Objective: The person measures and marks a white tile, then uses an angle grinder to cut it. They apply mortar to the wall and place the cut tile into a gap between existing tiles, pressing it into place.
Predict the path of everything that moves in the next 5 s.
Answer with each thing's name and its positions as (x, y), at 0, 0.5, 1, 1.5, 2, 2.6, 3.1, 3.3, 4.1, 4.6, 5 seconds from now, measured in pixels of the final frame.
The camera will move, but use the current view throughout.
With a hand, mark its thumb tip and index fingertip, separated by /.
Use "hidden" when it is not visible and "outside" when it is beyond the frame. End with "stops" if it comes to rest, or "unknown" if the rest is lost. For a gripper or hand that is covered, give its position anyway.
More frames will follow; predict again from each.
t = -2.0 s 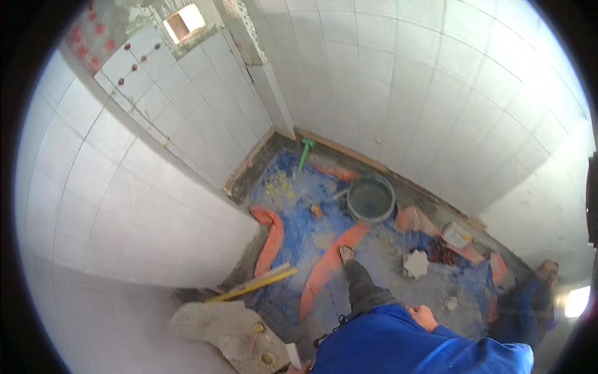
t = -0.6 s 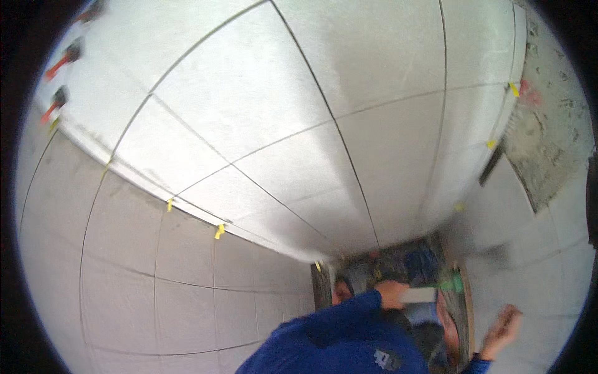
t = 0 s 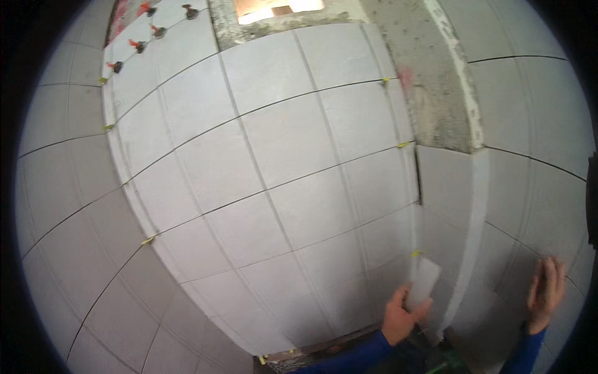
narrow white tile strip: (422, 285) (418, 213) (421, 197) (431, 184) (427, 186) (424, 189) (428, 208) (424, 209) (423, 180) stops
short orange pencil: hidden (554, 248) (436, 167) (437, 148) (433, 145) (423, 149) hidden hidden hidden hidden hidden
left hand: (426, 301)/(415, 288) (425, 231)/(410, 213) (431, 212)/(421, 199) (426, 220)/(432, 218) (424, 222)/(427, 220) (420, 223)/(424, 222) (417, 227)/(432, 222) (418, 222)/(429, 224) (418, 220)/(428, 212) stops
right hand: (542, 269)/(545, 257) (534, 254)/(540, 244) (422, 171)/(428, 165) (425, 157)/(430, 154) (424, 157)/(431, 152) (417, 166)/(423, 157) (433, 237)/(442, 241) (437, 230)/(448, 229) (419, 148)/(427, 150) (419, 149)/(425, 141) (420, 147)/(426, 142)

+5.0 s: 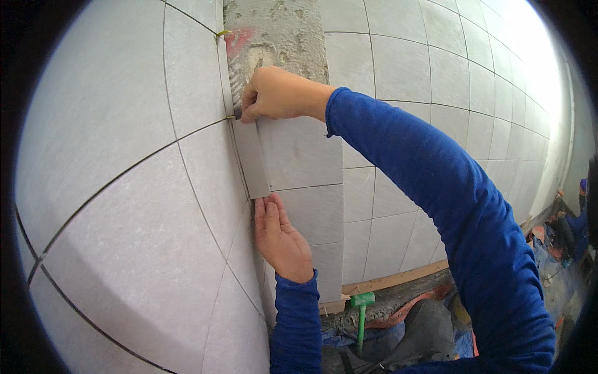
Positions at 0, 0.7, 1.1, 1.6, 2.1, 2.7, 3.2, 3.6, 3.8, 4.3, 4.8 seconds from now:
narrow white tile strip: (251, 158) (250, 157) (267, 164) (276, 183) (265, 168) (254, 161) (249, 158) stops
short orange pencil: hidden hidden (281, 105) (275, 118) (274, 114) hidden hidden hidden (258, 88) hidden hidden
left hand: (265, 207)/(259, 197) (261, 207)/(259, 197) (264, 209)/(273, 204) (280, 211)/(290, 209) (261, 215)/(271, 210) (259, 204)/(261, 199) (253, 203)/(257, 198) (251, 202)/(254, 197) (251, 204)/(253, 199) (264, 201)/(253, 198) (269, 179)/(253, 167)
right hand: (248, 121)/(251, 116) (254, 119)/(248, 112) (268, 134)/(268, 119) (265, 156)/(270, 137) (263, 141)/(269, 126) (250, 130)/(251, 121) (249, 116)/(248, 103) (273, 97)/(261, 92) (262, 98)/(254, 94) (263, 149)/(250, 138) (264, 157)/(251, 141)

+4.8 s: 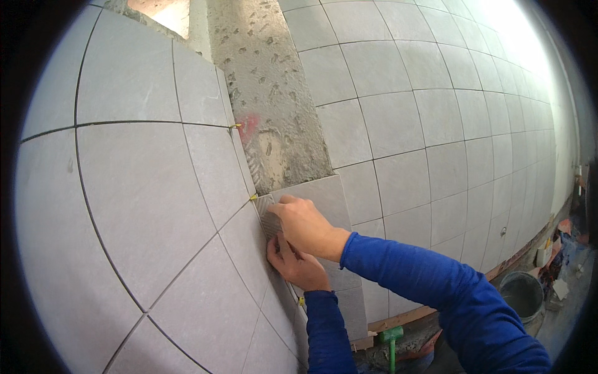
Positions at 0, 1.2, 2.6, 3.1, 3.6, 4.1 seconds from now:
right hand: (285, 223)/(272, 210) (269, 189)/(269, 188) (273, 185)/(276, 184) (273, 185)/(277, 185) (272, 185)/(276, 186) (275, 202)/(272, 190)

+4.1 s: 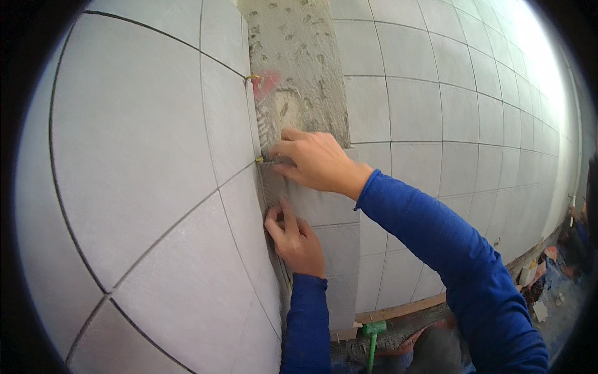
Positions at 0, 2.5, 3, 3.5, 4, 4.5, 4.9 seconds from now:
narrow white tile strip: (276, 191) (276, 206) (275, 206) (276, 206) (271, 189) (275, 186) (270, 190)
left hand: (293, 223)/(285, 199) (294, 242)/(278, 221) (321, 222)/(296, 205) (314, 219)/(286, 200) (314, 219)/(285, 197) (290, 224)/(283, 200) (274, 227)/(268, 203)

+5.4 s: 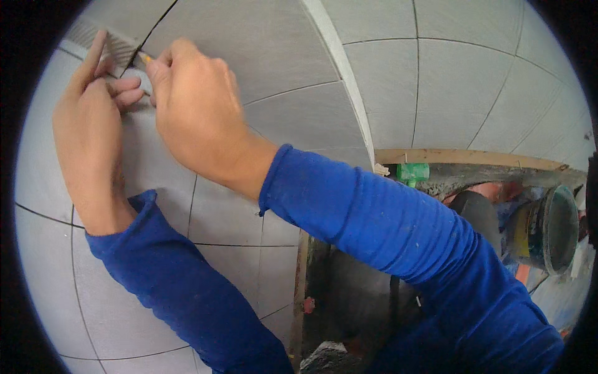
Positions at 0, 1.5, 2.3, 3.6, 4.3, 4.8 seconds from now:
narrow white tile strip: (103, 44) (101, 41) (92, 38) (441, 220) (433, 210) (409, 217)
short orange pencil: (147, 60) (151, 63) (131, 55) (498, 213) (478, 232) (459, 239)
left hand: (104, 84)/(107, 39) (109, 87)/(115, 33) (112, 50)/(102, 61) (427, 216)/(447, 212) (424, 201)/(438, 196) (420, 200)/(426, 206)
right hand: (157, 70)/(167, 78) (161, 73)/(167, 71) (138, 58)/(145, 51) (486, 209)/(483, 201) (461, 225)/(469, 216) (456, 245)/(449, 232)

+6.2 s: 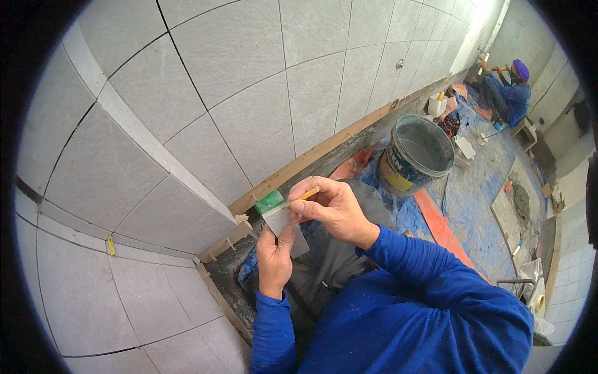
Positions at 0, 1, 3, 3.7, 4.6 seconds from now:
narrow white tile strip: (285, 230) (285, 237) (276, 231) (274, 229) (267, 256)
short orange pencil: (305, 195) (293, 180) (301, 219) (314, 241) (394, 153)
left hand: (289, 225)/(288, 212) (267, 214)/(287, 216) (254, 207)/(280, 210) (251, 205)/(276, 210) (264, 243)/(268, 238)
right hand: (297, 204)/(290, 199) (282, 187)/(282, 190) (290, 228)/(292, 232) (306, 255)/(308, 257) (398, 155)/(393, 161)

